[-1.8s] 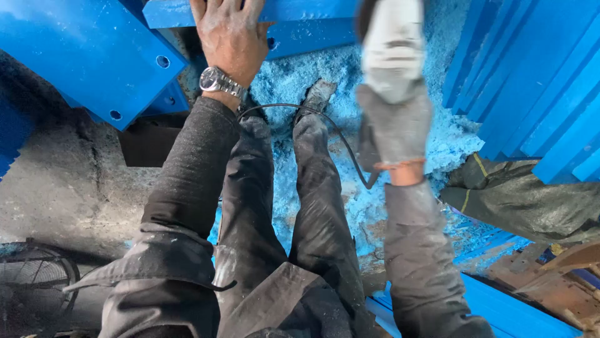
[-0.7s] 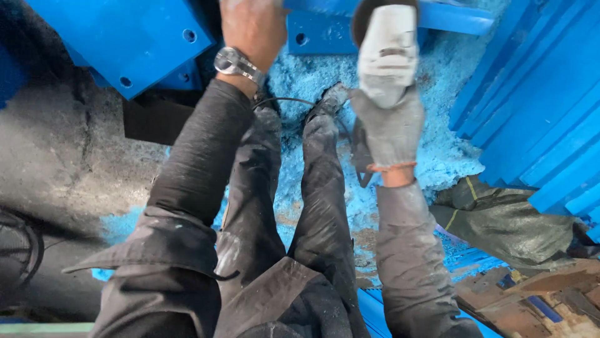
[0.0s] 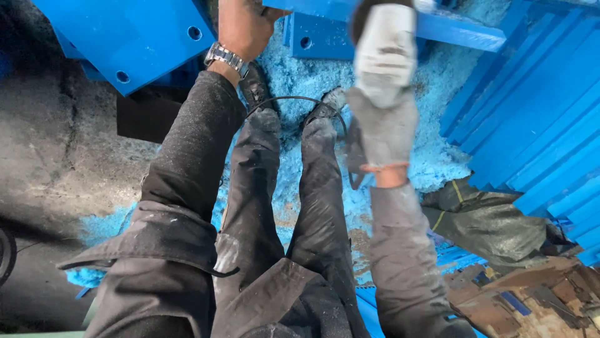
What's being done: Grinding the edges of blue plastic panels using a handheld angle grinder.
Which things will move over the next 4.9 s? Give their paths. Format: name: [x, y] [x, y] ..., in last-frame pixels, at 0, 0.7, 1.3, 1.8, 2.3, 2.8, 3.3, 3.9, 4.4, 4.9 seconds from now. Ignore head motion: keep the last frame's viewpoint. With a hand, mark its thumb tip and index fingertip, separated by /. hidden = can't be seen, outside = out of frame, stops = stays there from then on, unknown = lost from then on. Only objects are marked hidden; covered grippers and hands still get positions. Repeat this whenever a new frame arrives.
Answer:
white and dark angle grinder: [381, 82] [400, 82] [407, 87] [342, 68] [319, 66] [323, 80] [427, 105] [372, 98] [504, 146] [455, 169]
blue plastic panel with corner holes: [361, 13] [362, 13] [369, 9] [393, 8] [383, 3] [384, 10] [378, 17] [378, 13] [375, 20] [340, 16]
left hand: [280, 3]/[274, 0] [286, 11]/outside [290, 8]/outside [290, 4]/outside [292, 3]/outside [295, 16]/outside [294, 22]/outside [285, 18]/outside [284, 28]/[287, 5] [397, 71]/[418, 42]
right hand: [369, 87]/[384, 64] [368, 87]/[397, 73] [374, 89]/[404, 77] [309, 82]/[341, 58] [291, 83]/[324, 62] [296, 99]/[319, 82] [412, 105]/[417, 100] [354, 115]/[370, 104] [502, 141]/[503, 135] [446, 171]/[446, 162]

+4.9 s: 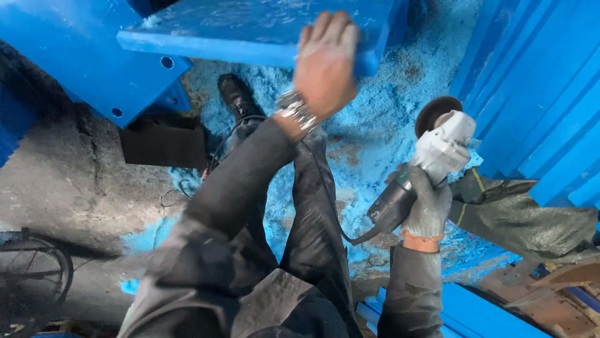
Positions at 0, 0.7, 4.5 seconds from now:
white and dark angle grinder: [427, 166] [420, 149] [185, 96]
blue plastic panel with corner holes: [262, 26] [319, 34] [296, 34]
left hand: [341, 70]/[352, 37] [292, 45]/[313, 27] [206, 37]/[193, 25]
right hand: [414, 171]/[418, 159] [400, 162]/[409, 144] [163, 107]/[190, 97]

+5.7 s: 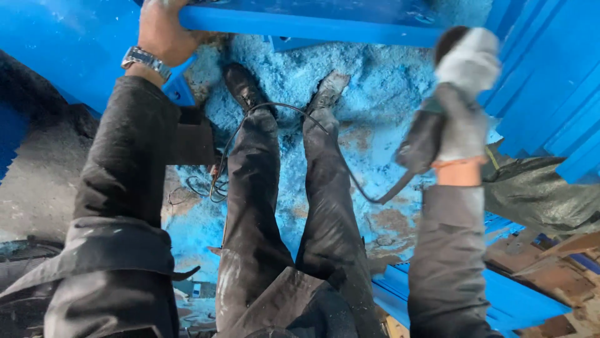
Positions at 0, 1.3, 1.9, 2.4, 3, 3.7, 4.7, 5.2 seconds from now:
white and dark angle grinder: [450, 94] [457, 154] [467, 140] [453, 184] [428, 173] [362, 141] [376, 137] [401, 125]
blue plastic panel with corner holes: [314, 15] [381, 38] [365, 43] [331, 4] [160, 6] outside [223, 108] [223, 108]
blue plastic panel with corner holes: [295, 43] [295, 43] [295, 43] [295, 43] [295, 43] [295, 43] [295, 43] [319, 15]
left hand: [205, 25]/[200, 2] [341, 40]/[354, 13] [308, 56]/[316, 24] [464, 41]/[470, 27] [261, 32]/outside [97, 130]/[77, 111] [280, 67]/[271, 61] [276, 52]/[259, 52]
right hand: [435, 94]/[442, 82] [440, 168]/[448, 145] [444, 150]/[455, 132] [446, 185]/[445, 180] [417, 172]/[420, 163] [351, 149]/[361, 126] [368, 143]/[369, 134] [393, 137]/[393, 129]

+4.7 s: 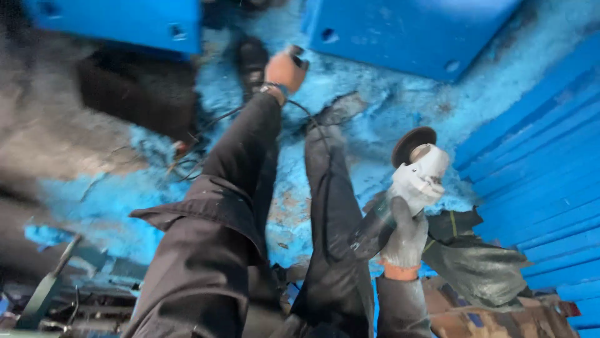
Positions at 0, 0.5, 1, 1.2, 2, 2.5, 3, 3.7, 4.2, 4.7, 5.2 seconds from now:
white and dark angle grinder: [405, 195] [423, 185] [441, 209] [447, 220] [496, 238] [487, 210] [489, 211] [554, 181] [532, 185] [505, 180] [479, 171]
blue plastic panel with corner holes: [408, 26] [385, 61] [404, 44] [397, 7] [388, 25] [428, 54] [476, 74] [476, 80] [452, 81] [443, 87] [438, 86]
left hand: [307, 63]/[299, 52] [306, 43]/[288, 34] [302, 89]/[279, 79] [349, 125]/[315, 99] [479, 97]/[382, 77] [333, 34]/outside [373, 64]/[369, 27] [362, 63]/[364, 27] [357, 73]/[351, 45] [358, 76]/[353, 50] [353, 76]/[345, 43]
right hand: [395, 200]/[395, 187] [414, 197]/[411, 184] [433, 216]/[430, 201] [438, 228]/[433, 210] [485, 245]/[482, 223] [469, 213]/[476, 198] [469, 213]/[486, 200] [524, 183]/[551, 178] [499, 184]/[526, 175] [468, 183]/[506, 174] [449, 181]/[482, 162]

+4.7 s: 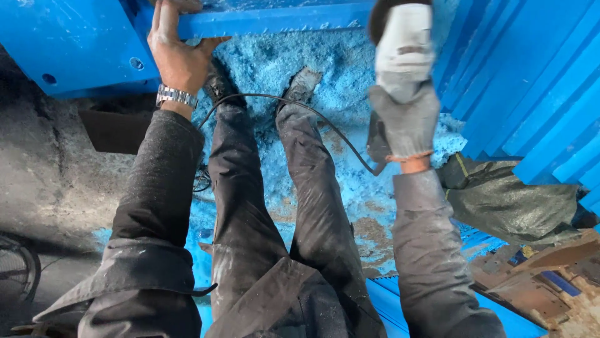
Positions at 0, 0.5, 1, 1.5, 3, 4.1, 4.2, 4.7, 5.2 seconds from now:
white and dark angle grinder: [399, 75] [374, 77] [374, 78] [391, 74] [261, 77] [260, 75] [298, 77] [296, 73] [415, 66]
blue plastic panel with corner holes: [291, 13] [292, 15] [290, 13] [293, 11] [336, 7] outside outside outside [301, 7]
left hand: [226, 31]/[199, 9] [226, 34]/[197, 8] [228, 32]/[198, 1] [232, 33]/[203, 4] [232, 30]/[226, 23] [228, 26]/[221, 7] [224, 23]/[215, 3] [205, 26]/outside [204, 50]/[203, 26]
right hand: [370, 91]/[400, 70] [353, 95]/[376, 69] [350, 90]/[369, 74] [369, 85]/[392, 66] [243, 97]/[261, 69] [239, 99]/[266, 65] [274, 93]/[300, 64] [279, 94]/[303, 67] [388, 71]/[406, 58]

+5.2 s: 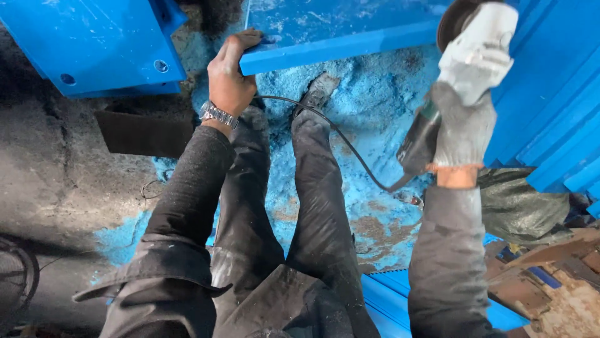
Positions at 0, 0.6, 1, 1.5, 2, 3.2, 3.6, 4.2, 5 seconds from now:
white and dark angle grinder: [459, 84] [282, 122] [402, 115] [387, 108] [421, 103] [421, 103] [489, 122] [460, 138] [440, 101]
blue plastic panel with corner holes: [352, 23] [356, 33] [349, 37] [349, 32] [349, 36] [355, 29] [366, 23] [317, 9] [322, 19]
left hand: [251, 60]/[255, 38] [272, 69]/[258, 41] [261, 64]/[260, 40] [262, 64]/[260, 40] [262, 63]/[263, 38] [260, 54]/[266, 32] [267, 62]/[268, 38] [410, 36]/[418, 10] [210, 42]/[205, 6]
right hand: [433, 88]/[449, 76] [260, 144]/[292, 119] [385, 115]/[395, 104] [370, 120]/[382, 112] [392, 111]/[415, 94] [413, 104]/[420, 99] [485, 119]/[484, 115] [456, 134]/[453, 130] [423, 110]/[436, 99]

